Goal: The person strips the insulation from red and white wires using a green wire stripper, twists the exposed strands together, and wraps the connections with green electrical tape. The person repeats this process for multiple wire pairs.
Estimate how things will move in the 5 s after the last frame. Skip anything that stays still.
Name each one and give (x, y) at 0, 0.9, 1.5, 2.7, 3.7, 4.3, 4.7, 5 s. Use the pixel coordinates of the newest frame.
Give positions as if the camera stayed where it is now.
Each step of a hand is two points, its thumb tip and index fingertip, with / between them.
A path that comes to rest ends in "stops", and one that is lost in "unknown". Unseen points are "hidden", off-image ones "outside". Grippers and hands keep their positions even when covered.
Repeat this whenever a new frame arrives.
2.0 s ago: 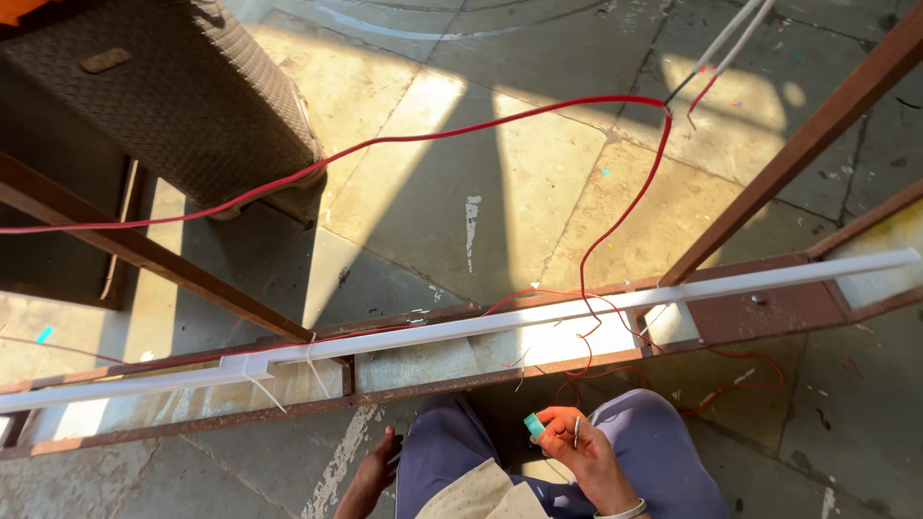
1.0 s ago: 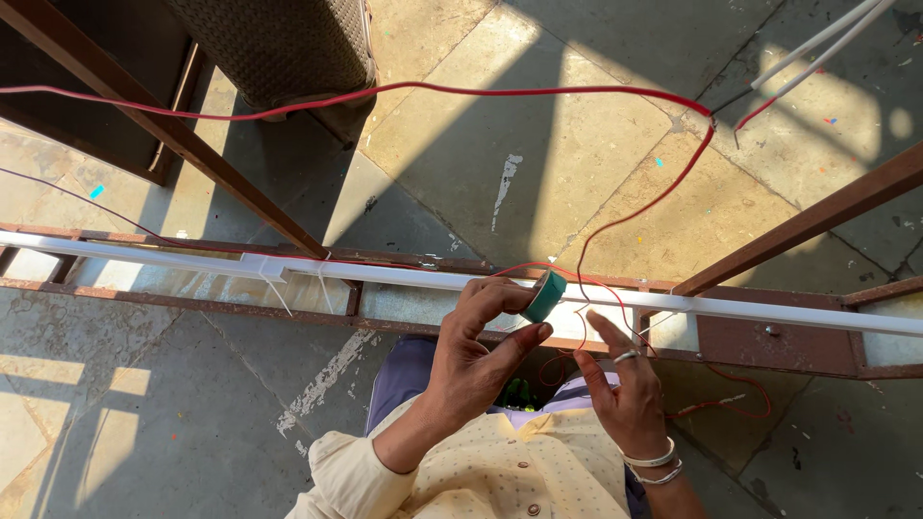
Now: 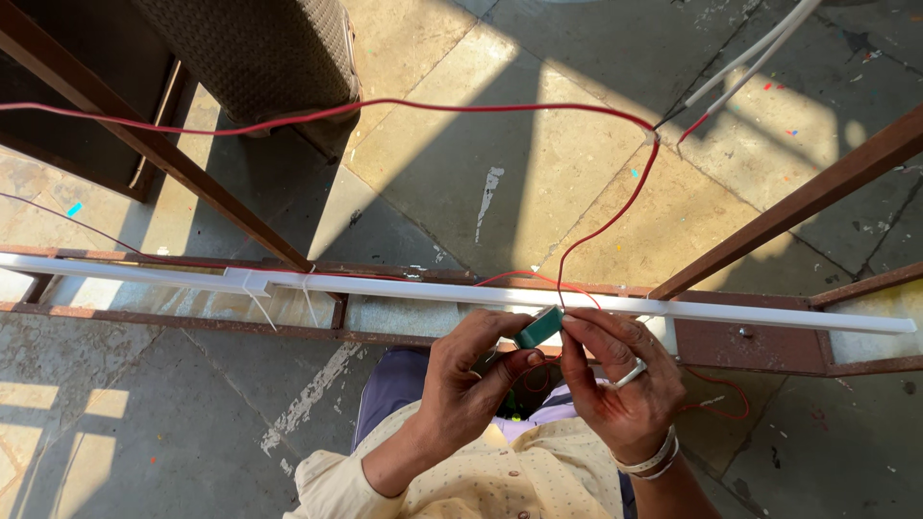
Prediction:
green electrical tape roll: (539, 327) (541, 328) (543, 340) (529, 325) (532, 332) (538, 328) (524, 312) (503, 295)
left hand: (530, 358)/(530, 323) (535, 358)/(537, 321) (536, 371)/(538, 332) (525, 363)/(537, 342) (518, 324)/(525, 308) (532, 368)/(532, 332) (520, 345)/(530, 325) (518, 322)/(525, 313)
right hand: (565, 331)/(573, 316) (579, 340)/(583, 325) (573, 346)/(581, 330) (584, 334)/(584, 316) (573, 324)/(574, 317) (576, 324)/(579, 311) (595, 337)/(598, 328) (600, 337)/(600, 324)

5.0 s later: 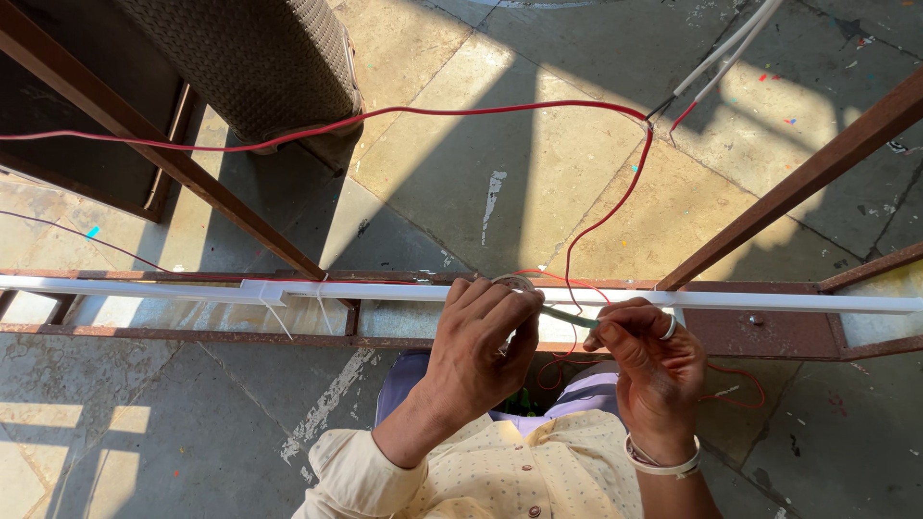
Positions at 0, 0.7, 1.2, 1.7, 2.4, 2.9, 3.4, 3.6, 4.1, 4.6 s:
green electrical tape roll: (513, 291) (518, 332) (501, 351) (472, 383) hidden hidden hidden hidden hidden hidden
short strip of green tape: (570, 317) hidden hidden (717, 123) (853, 112) (851, 85) (782, 84) (743, 74) (705, 73) hidden
long red wire: (433, 111) (433, 111) (433, 111) (433, 111) (384, 151) (419, 88) (430, 86) (427, 86) (431, 82) (436, 78)
white two-core cable: (736, 43) (736, 43) (736, 43) (736, 43) outside outside outside outside outside outside
left hand: (529, 316)/(536, 306) (538, 381)/(549, 357) (478, 440)/(442, 410) (481, 362)/(518, 338) (648, 144)/(670, 83) (637, 118)/(630, 112) (652, 124)/(643, 106) (657, 120)/(648, 104) (675, 115)/(672, 99) (656, 112)/(671, 103)
right hand: (610, 327)/(610, 315) (554, 360)/(551, 344) (586, 507)/(592, 497) (631, 228)/(719, 139) (736, 195)/(859, 118) (746, 161)/(851, 90) (760, 115)/(806, 75) (720, 110)/(775, 56) (691, 110)/(724, 56) (679, 101)/(696, 93)

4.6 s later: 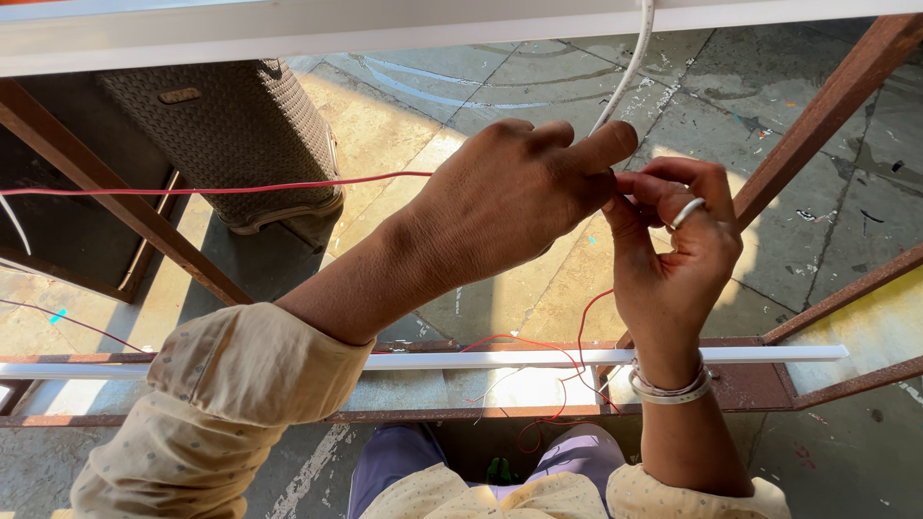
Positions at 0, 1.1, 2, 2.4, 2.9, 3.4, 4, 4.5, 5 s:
short strip of green tape: hidden (611, 206) (598, 213) (593, 215) hidden hidden hidden hidden hidden
left hand: (586, 197)/(597, 189) (588, 193)/(593, 184) (589, 193)/(599, 186) (589, 199)/(601, 187) (587, 188)/(581, 183) (583, 204)/(598, 190) (591, 205)/(600, 195) (592, 201)/(604, 190) (601, 197)/(631, 172)
right hand: (604, 187)/(616, 181) (602, 185)/(611, 167) (612, 192)/(630, 183) (617, 191)/(608, 186) (593, 196)/(610, 182) (613, 189)/(595, 205) (620, 194)/(606, 203) (609, 194)/(604, 192) (616, 198)/(607, 194)

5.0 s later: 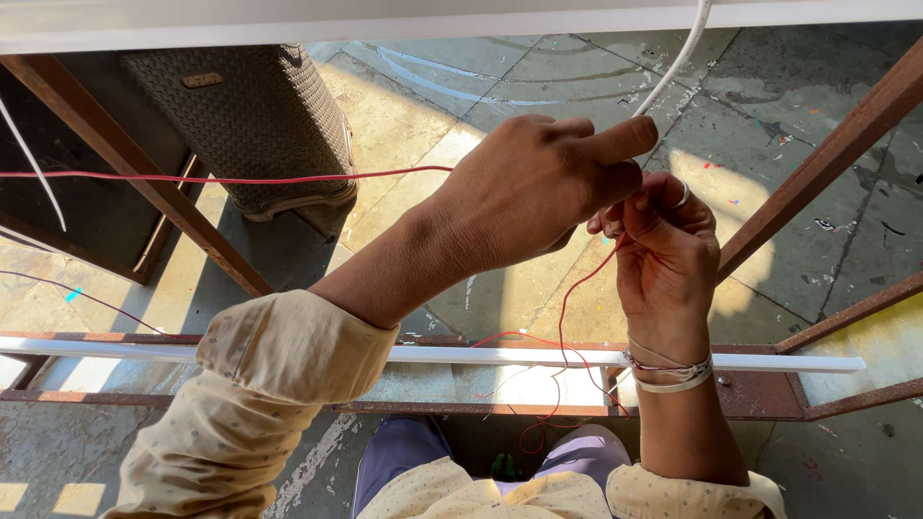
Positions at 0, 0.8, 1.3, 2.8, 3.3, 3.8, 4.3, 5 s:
green electrical tape roll: hidden (294, 420) (270, 350) hidden hidden hidden hidden (419, 400)
short strip of green tape: hidden hidden hidden (625, 194) (660, 184) (635, 191) (604, 199) (604, 199)
green and black wire stripper: (503, 467) (503, 467) (503, 467) (503, 467) (503, 467) (503, 467) (503, 467) (520, 491)
long red wire: (430, 167) (625, 265) (625, 265) (346, 173) (406, 152) (431, 163) (425, 172) (425, 172)
long red wire: (113, 307) (113, 307) (162, 351) (344, 196) (415, 166) (449, 173) (416, 250) (374, 363)
white two-core cable: (674, 69) hidden hidden (673, 98) (663, 99) (657, 123) (639, 142) (639, 142)
left hand: (627, 196)/(659, 172) (258, 376)/(254, 378) (250, 312)/(228, 319) (519, 184)/(528, 136) (580, 190)/(602, 158) (609, 199)/(632, 162) (562, 252)/(565, 233) (460, 367)/(458, 365)
right hand: (640, 199)/(632, 194) (532, 485)/(532, 472) (528, 478)/(526, 460) (611, 196)/(654, 188) (657, 180)/(689, 181) (662, 212)/(693, 199) (543, 409)/(533, 400) (529, 508)/(548, 480)

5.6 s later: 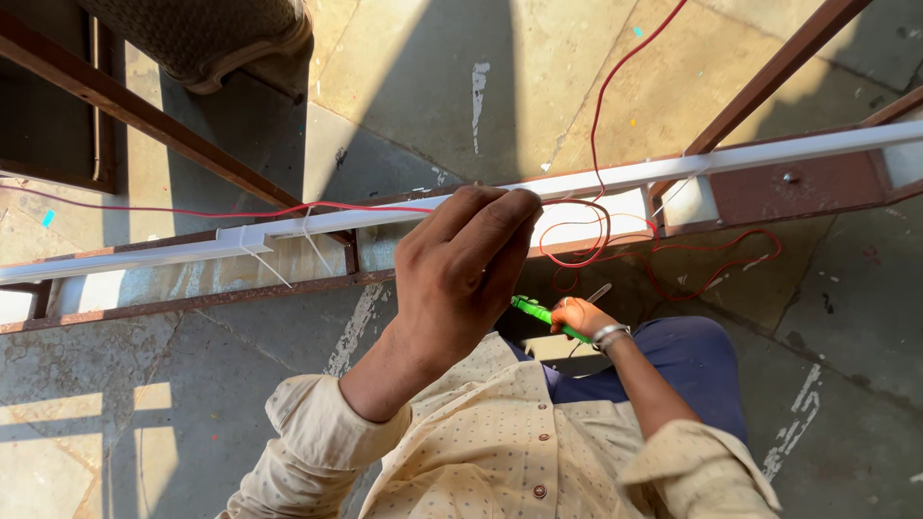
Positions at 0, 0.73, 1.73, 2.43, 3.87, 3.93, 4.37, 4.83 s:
green and black wire stripper: (548, 316) (679, 182) (710, 129) (523, 302) (540, 297) stops
long red wire: (609, 78) (609, 78) (609, 78) (609, 78) outside outside outside outside
long red wire: (382, 209) (361, 117) (389, 82) outside outside outside outside outside
left hand: (528, 218)/(531, 199) (582, 128)/(615, 96) (579, 99)/(636, 45) outside outside outside outside outside
right hand: (539, 317)/(541, 309) (666, 263)/(600, 205) (665, 213)/(625, 186) (529, 302)/(521, 282) outside outside outside outside

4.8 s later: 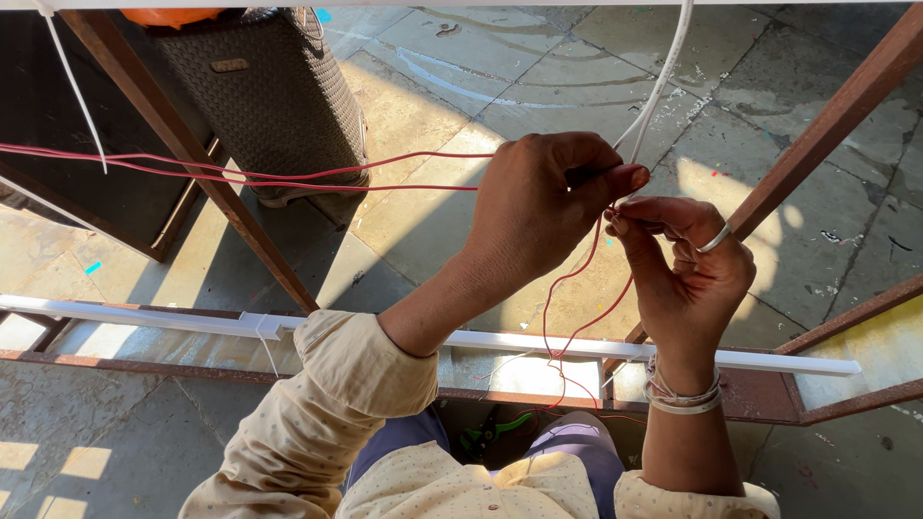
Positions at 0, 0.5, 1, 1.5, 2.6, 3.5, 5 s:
long red wire: (425, 187) (428, 188) (431, 177) (433, 169) (431, 171) (425, 160) (425, 160)
white two-core cable: (660, 84) (662, 85) (662, 87) (669, 87) (661, 93) (637, 115) (637, 115)
left hand: (641, 172)/(615, 183) (632, 177)/(624, 177) (627, 180)/(622, 177) (631, 182)/(620, 180) (622, 180)/(605, 180) (508, 257)/(510, 264) (492, 302)/(492, 295)
right hand: (621, 216)/(638, 204) (618, 213)/(629, 209) (629, 216)/(628, 204) (639, 221)/(626, 208) (628, 218)/(613, 217) (535, 352)/(539, 332) (553, 359)/(549, 345)

